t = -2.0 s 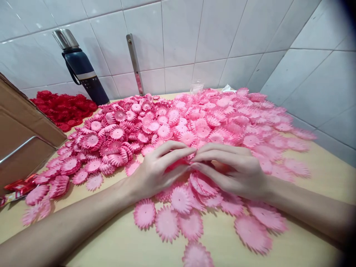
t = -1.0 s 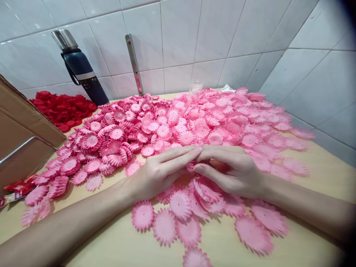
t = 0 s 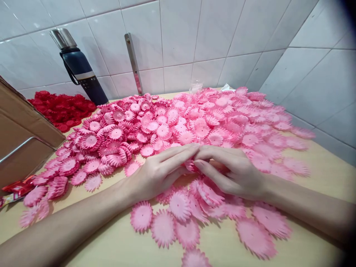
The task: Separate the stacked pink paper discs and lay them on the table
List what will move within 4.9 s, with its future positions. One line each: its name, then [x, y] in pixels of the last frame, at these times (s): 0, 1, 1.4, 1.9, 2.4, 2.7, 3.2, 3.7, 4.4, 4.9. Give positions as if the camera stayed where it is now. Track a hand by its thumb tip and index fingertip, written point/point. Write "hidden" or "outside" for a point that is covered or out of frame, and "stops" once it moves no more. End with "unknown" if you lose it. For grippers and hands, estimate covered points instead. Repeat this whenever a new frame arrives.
stack of pink paper discs: [191, 165] [188, 157] [191, 159] [190, 153] [189, 153] [190, 153] [190, 154] [201, 145] [188, 147] hidden
left hand: [188, 170]/[201, 153] [191, 171]/[186, 170] [183, 166]/[191, 165] [189, 164]/[189, 159] [186, 162]/[192, 161] [184, 160]/[190, 160] [189, 164]/[190, 162] [158, 138]/[164, 147] [177, 150]/[178, 133] [172, 146]/[172, 127]
right hand: [197, 162]/[194, 169] [198, 160]/[193, 165] [199, 160]/[196, 165] [199, 158]/[194, 163] [195, 160]/[192, 165] [195, 159]/[191, 164] [195, 162]/[193, 166] [211, 140]/[210, 144] [203, 152]/[196, 154] [205, 168]/[196, 155]

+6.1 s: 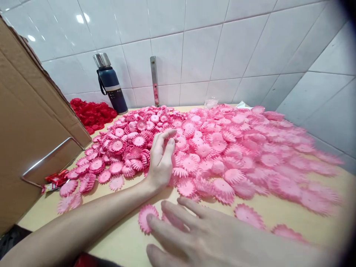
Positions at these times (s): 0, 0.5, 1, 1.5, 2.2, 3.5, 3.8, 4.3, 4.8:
pink paper disc with dark edge: [149, 218] [172, 199] [177, 200] hidden hidden hidden hidden hidden hidden
pink paper disc: outside outside outside [201, 194] hidden hidden hidden hidden hidden
left hand: [172, 140]/[176, 131] [175, 140]/[178, 133] [184, 145]/[184, 147] [183, 144]/[183, 147] [188, 149]/[189, 147] [191, 149]/[195, 154] [190, 150]/[194, 155] [191, 151]/[195, 156] [192, 152]/[195, 157]
right hand: [171, 254]/[162, 243] [188, 217]/[203, 229] unknown

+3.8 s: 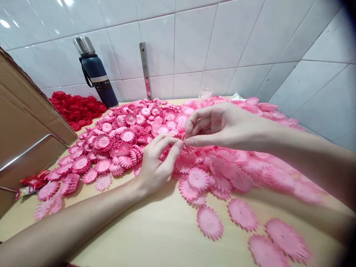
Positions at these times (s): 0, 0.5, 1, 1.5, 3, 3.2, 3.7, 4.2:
left hand: [182, 144]/[186, 149] [183, 146]/[187, 151] [183, 147]/[187, 152] [184, 148]/[188, 153] [186, 152]/[183, 132] [186, 152]/[189, 133] [186, 154]/[190, 138] [186, 155]/[190, 138]
right hand: [188, 147]/[188, 140] [188, 149]/[190, 140] [190, 149]/[190, 141] [190, 150]/[190, 142] [191, 137]/[185, 134] [193, 139]/[186, 132] [194, 144]/[190, 135] [195, 145]/[190, 133]

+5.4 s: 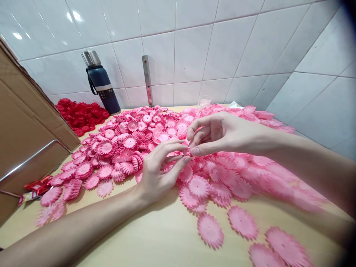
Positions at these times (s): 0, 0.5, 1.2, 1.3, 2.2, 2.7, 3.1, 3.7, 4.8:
left hand: [187, 161]/[189, 150] [188, 161]/[190, 150] [188, 162]/[190, 149] [187, 162]/[192, 148] [187, 161]/[184, 143] [188, 164]/[187, 150] [188, 164]/[188, 150] [188, 165]/[188, 151] [180, 154]/[181, 146]
right hand: [195, 156]/[188, 144] [196, 155]/[189, 143] [194, 154]/[193, 143] [193, 153]/[193, 143] [198, 137]/[200, 133] [195, 155]/[192, 147] [192, 154]/[190, 146] [191, 154]/[191, 146] [195, 150]/[196, 145]

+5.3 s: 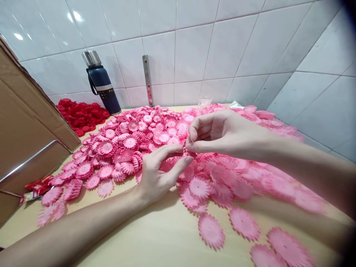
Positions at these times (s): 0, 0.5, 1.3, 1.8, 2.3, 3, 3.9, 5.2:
stack of pink paper discs: [187, 150] [183, 153] [184, 145] [183, 146] [182, 145] [181, 149] [186, 149] [187, 151]
left hand: [189, 161]/[189, 150] [178, 151]/[180, 157] [178, 151]/[184, 150] [183, 150]/[181, 146] [180, 152]/[177, 143] [192, 165]/[186, 140] [186, 159]/[188, 144] [183, 159]/[188, 151]
right hand: [191, 152]/[196, 146] [194, 149]/[201, 142] [194, 148]/[196, 143] [190, 155]/[188, 144] [187, 147]/[195, 144] [185, 155]/[185, 156] [192, 155]/[187, 146] [195, 150]/[193, 146]

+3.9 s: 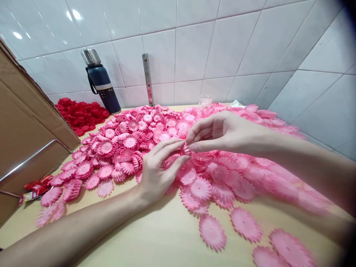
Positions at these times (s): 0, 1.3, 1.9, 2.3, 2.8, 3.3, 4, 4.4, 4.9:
stack of pink paper discs: hidden hidden [194, 170] [188, 152] [189, 149] [186, 148] [187, 150] stops
left hand: [187, 159]/[189, 143] [184, 159]/[189, 151] [179, 156]/[185, 150] [182, 154]/[186, 148] [188, 160]/[188, 141] [187, 158]/[186, 141] [188, 159]/[188, 143] stops
right hand: [193, 155]/[187, 146] [196, 149]/[194, 145] [198, 166]/[191, 163] [196, 149]/[191, 151] [192, 142]/[193, 141] [195, 159]/[189, 148] stops

